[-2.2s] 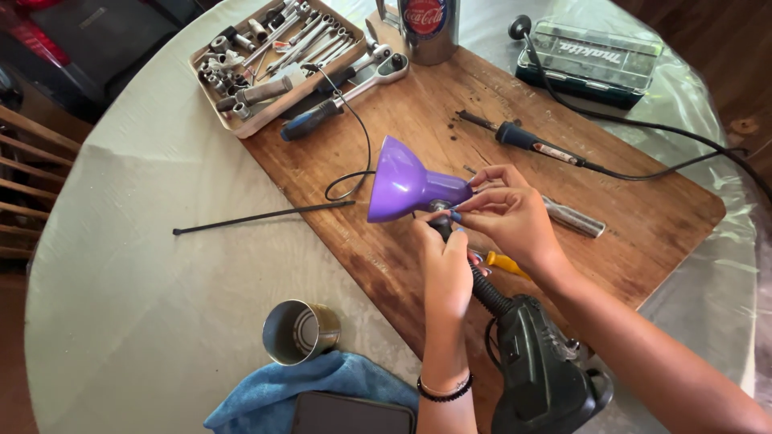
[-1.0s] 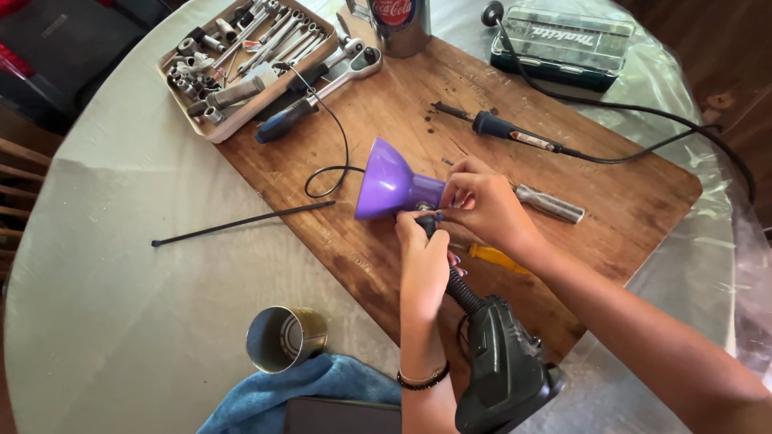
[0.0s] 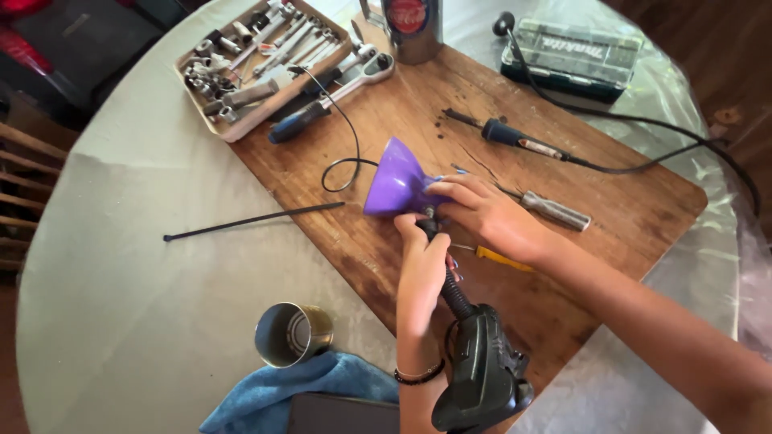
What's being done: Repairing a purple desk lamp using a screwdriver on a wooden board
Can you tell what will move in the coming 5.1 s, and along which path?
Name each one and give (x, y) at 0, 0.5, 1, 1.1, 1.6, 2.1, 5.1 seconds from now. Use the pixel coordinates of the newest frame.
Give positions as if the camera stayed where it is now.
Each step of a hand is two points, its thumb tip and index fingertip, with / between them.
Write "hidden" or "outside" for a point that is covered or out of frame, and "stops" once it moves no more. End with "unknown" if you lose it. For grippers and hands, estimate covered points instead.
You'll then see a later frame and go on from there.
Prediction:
purple desk lamp: (413, 189) (419, 189) (421, 186) (419, 186) (404, 187) (389, 191) (394, 186)
left hand: (440, 240)/(428, 221) (441, 236)/(428, 218) (444, 228)/(434, 218) (442, 227)/(433, 216) (441, 211)/(420, 207) (433, 215)/(423, 202) (434, 266)/(454, 257)
right hand: (443, 219)/(439, 213) (487, 215)/(478, 209) (444, 224)/(442, 170) (443, 221)/(440, 170) (499, 224)/(477, 197) (652, 407)/(692, 280) (539, 397)/(536, 367)

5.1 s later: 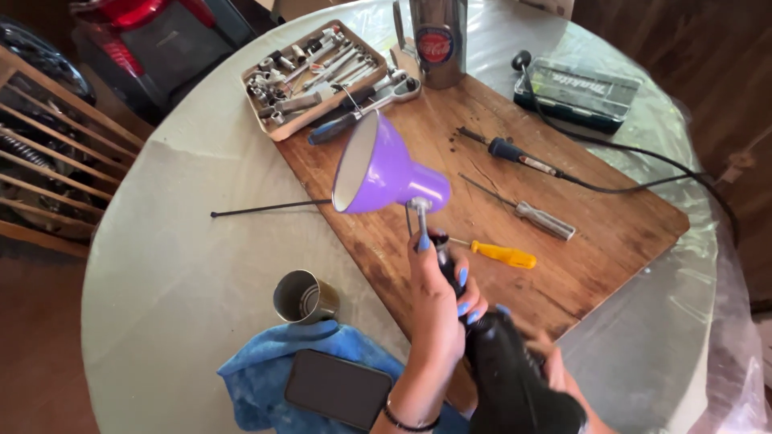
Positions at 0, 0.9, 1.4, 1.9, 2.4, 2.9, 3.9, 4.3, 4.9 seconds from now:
purple desk lamp: (405, 181) (432, 158) (436, 160) (433, 159) (427, 157) stops
left hand: (427, 243)/(445, 239) (437, 208)/(461, 215) (441, 206)/(462, 214) (440, 208)/(459, 214) (438, 209)/(454, 215) (436, 210)/(454, 214) stops
right hand: (510, 378)/(512, 353) (463, 155)/(439, 168) (464, 153)/(443, 168) (462, 153)/(436, 166) (473, 150)/(452, 163) (479, 227)/(473, 224) (463, 200)/(470, 193) (460, 200)/(464, 194) (463, 190)/(462, 183)

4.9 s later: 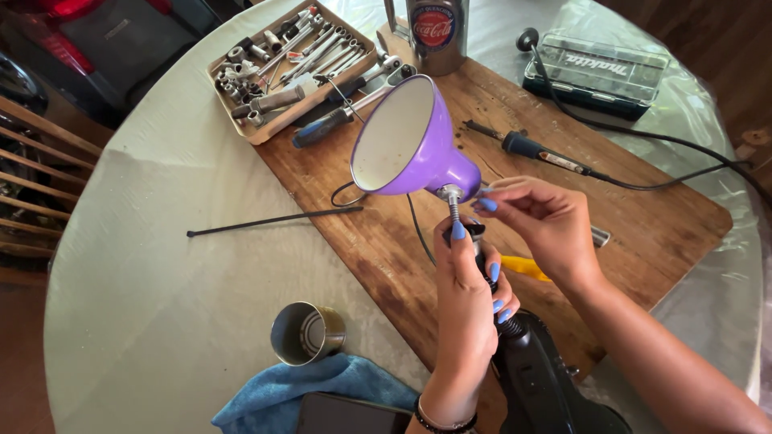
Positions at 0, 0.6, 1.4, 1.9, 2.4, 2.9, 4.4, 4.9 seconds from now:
purple desk lamp: (440, 166) (451, 167) (466, 169) (467, 168) (458, 169) (449, 168) (433, 162) (436, 164)
left hand: (458, 229)/(479, 233) (468, 229)/(488, 230) (489, 240)/(501, 230) (486, 237)/(500, 230) (477, 237)/(493, 235) (466, 230)/(483, 232) (452, 223)/(472, 228) (455, 225)/(474, 229)

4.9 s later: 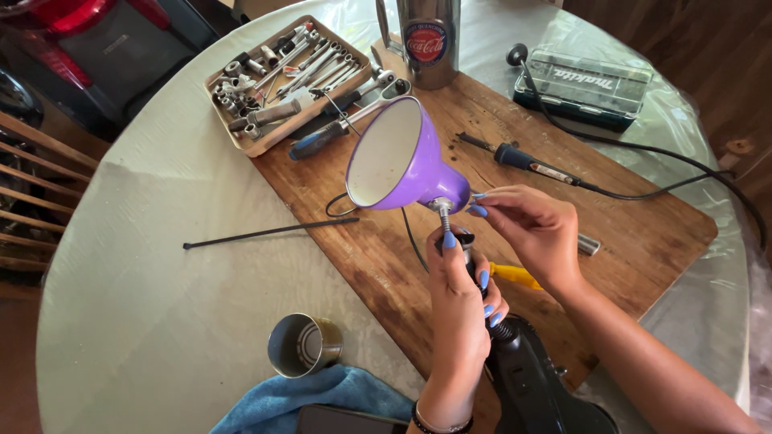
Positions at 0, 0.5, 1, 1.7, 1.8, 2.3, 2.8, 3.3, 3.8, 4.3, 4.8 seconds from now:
purple desk lamp: (431, 178) (438, 179) (450, 182) (460, 183) stops
left hand: (450, 238)/(468, 242) (458, 238)/(476, 240) (470, 244)/(489, 244) (484, 252)/(495, 241) stops
right hand: (481, 211)/(479, 204) (475, 224)/(473, 218) (476, 223)/(480, 227) (475, 221)/(483, 222) stops

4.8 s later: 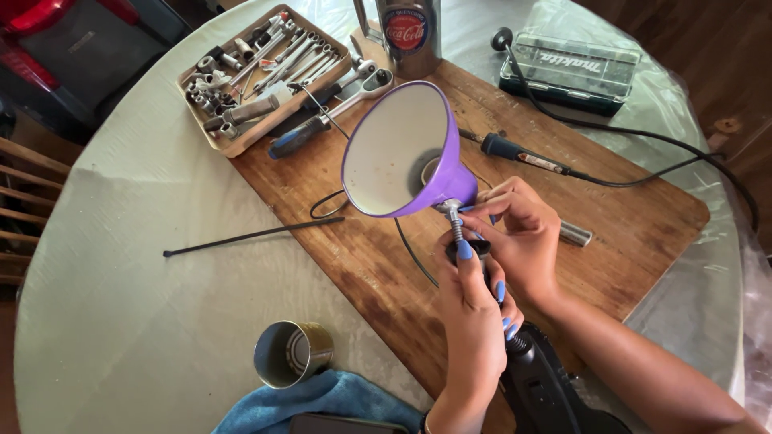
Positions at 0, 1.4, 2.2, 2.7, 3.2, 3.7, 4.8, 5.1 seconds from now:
purple desk lamp: (444, 182) (444, 180) (429, 181) (410, 203) (415, 204) (417, 207) (415, 205) (408, 210)
left hand: (464, 247)/(479, 238) (461, 246)/(481, 240) (451, 240)/(468, 239) (431, 258)/(451, 260) (428, 255)/(453, 276) (436, 259)/(455, 264) (430, 257)/(453, 265) (425, 257)/(450, 289)
right hand: (458, 217)/(467, 212) (457, 215)/(468, 165) (449, 217)/(456, 174) (436, 245)/(438, 203) (437, 246)/(450, 215) (439, 244)/(449, 215) (440, 243)/(449, 211) (440, 251)/(445, 197)

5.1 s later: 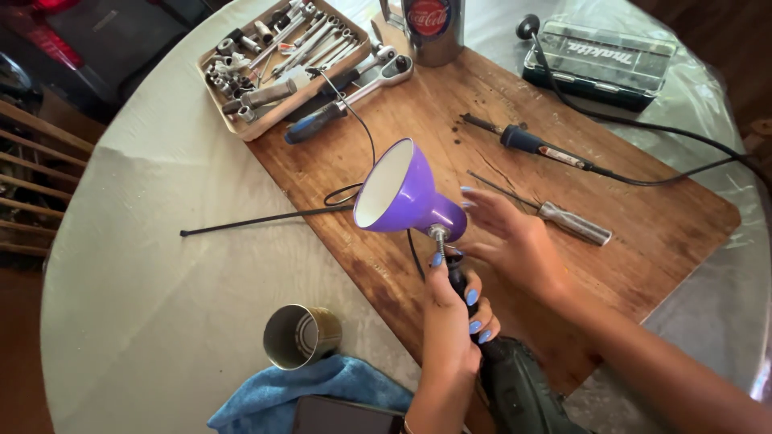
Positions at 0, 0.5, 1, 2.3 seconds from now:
yellow-handled screwdriver: (562, 271) (562, 271) (562, 271) (511, 298)
left hand: (443, 256)/(467, 289) (432, 258)/(450, 264) (433, 264)/(451, 263) (440, 266)/(465, 272)
right hand: (458, 251)/(467, 196) (542, 367)/(537, 327) (548, 300)/(549, 252) (581, 345)/(532, 318)

